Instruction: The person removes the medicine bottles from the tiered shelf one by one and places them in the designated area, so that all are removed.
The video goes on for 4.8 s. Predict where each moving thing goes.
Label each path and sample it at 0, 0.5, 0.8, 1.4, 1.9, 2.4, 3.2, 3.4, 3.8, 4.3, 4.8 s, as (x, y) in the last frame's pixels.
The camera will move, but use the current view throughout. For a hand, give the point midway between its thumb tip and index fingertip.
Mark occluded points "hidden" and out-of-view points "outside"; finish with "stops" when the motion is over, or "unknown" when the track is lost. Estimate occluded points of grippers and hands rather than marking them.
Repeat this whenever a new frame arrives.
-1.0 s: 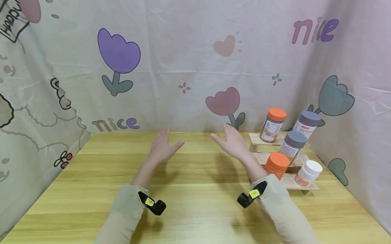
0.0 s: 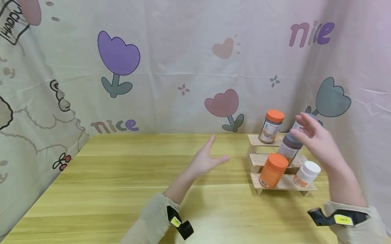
wooden three-tier shelf: (278, 163) (278, 163) (278, 163) (278, 163) (278, 164) (278, 163) (262, 162) (258, 162) (246, 161) (234, 160) (221, 161)
gray-capped bottle with red logo: (302, 126) (302, 126) (302, 126) (302, 126) (304, 127) (303, 127) (287, 126) (281, 125) (268, 125) (255, 126) (241, 126)
orange-capped bottle with white label: (271, 127) (271, 127) (271, 127) (271, 127) (271, 127) (270, 126) (255, 125) (249, 126) (237, 124) (224, 124) (210, 124)
large gray-capped bottle: (289, 149) (289, 149) (289, 149) (289, 149) (290, 149) (289, 148) (272, 148) (266, 147) (253, 147) (239, 146) (224, 147)
solid orange bottle: (273, 171) (273, 171) (273, 171) (273, 171) (273, 171) (272, 171) (255, 169) (250, 170) (236, 168) (222, 168) (206, 168)
small white bottle: (307, 174) (307, 174) (307, 174) (307, 174) (307, 175) (306, 174) (289, 173) (283, 173) (269, 171) (256, 170) (241, 170)
left hand: (218, 145) (236, 159) (241, 166) (250, 180) (255, 185) (255, 186) (237, 184) (232, 184) (218, 182) (204, 182) (188, 182)
right hand: (296, 121) (337, 143) unknown

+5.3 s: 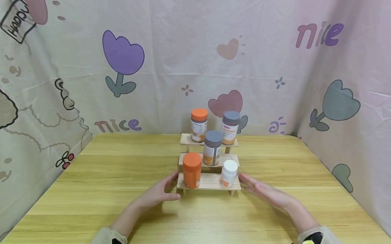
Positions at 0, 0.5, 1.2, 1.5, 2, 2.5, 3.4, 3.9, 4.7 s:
gray-capped bottle with red logo: (230, 127) (223, 127) (223, 127) (223, 127) (223, 127) (223, 127) (224, 128) (235, 128) (251, 141)
left hand: (175, 184) (167, 185) stops
right hand: (245, 180) (238, 180) (249, 159) (247, 143) (237, 125) (226, 116) (220, 119) (231, 118) (249, 132)

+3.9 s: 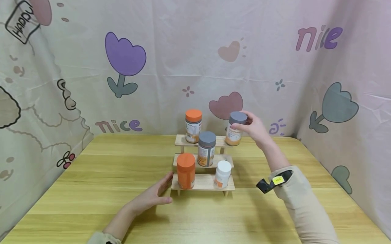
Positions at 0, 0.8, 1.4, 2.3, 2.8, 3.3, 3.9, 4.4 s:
gray-capped bottle with red logo: (235, 129) (251, 142) (246, 149) stops
right hand: (232, 119) (249, 134) (245, 141) (249, 140) (252, 129) (244, 115) (221, 109) (206, 109)

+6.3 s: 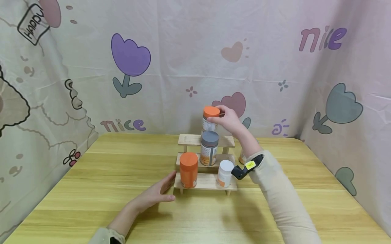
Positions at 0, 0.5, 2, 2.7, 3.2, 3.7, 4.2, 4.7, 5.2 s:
orange-capped bottle with white label: (210, 123) (229, 123) (272, 136) (269, 147) (266, 152) stops
right hand: (206, 114) (227, 113) (273, 127) (270, 140) (267, 145) (267, 145) (269, 146) (272, 143) (275, 137)

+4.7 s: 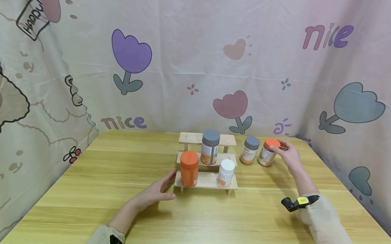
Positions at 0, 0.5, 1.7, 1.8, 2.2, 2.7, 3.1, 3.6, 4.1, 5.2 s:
large gray-capped bottle: (210, 147) (210, 147) (210, 147) (210, 147) (210, 147) (210, 147) (210, 147) (211, 147) (217, 144) (246, 145)
right hand: (274, 143) (277, 136) (235, 130) (232, 130) (223, 133) (212, 137) (208, 137) (209, 137) (216, 133) (247, 132)

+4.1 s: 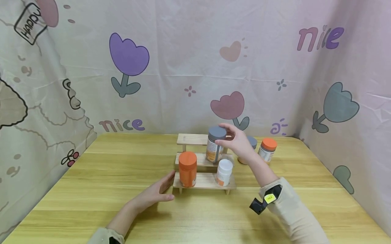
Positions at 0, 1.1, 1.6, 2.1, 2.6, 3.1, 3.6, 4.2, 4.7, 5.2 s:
large gray-capped bottle: (215, 144) (243, 144) (260, 148) (267, 156) (266, 163) (265, 164) stops
right hand: (214, 133) (244, 132) (261, 137) (270, 146) (267, 152) (266, 154) (265, 155) (266, 151) (265, 144) (249, 148)

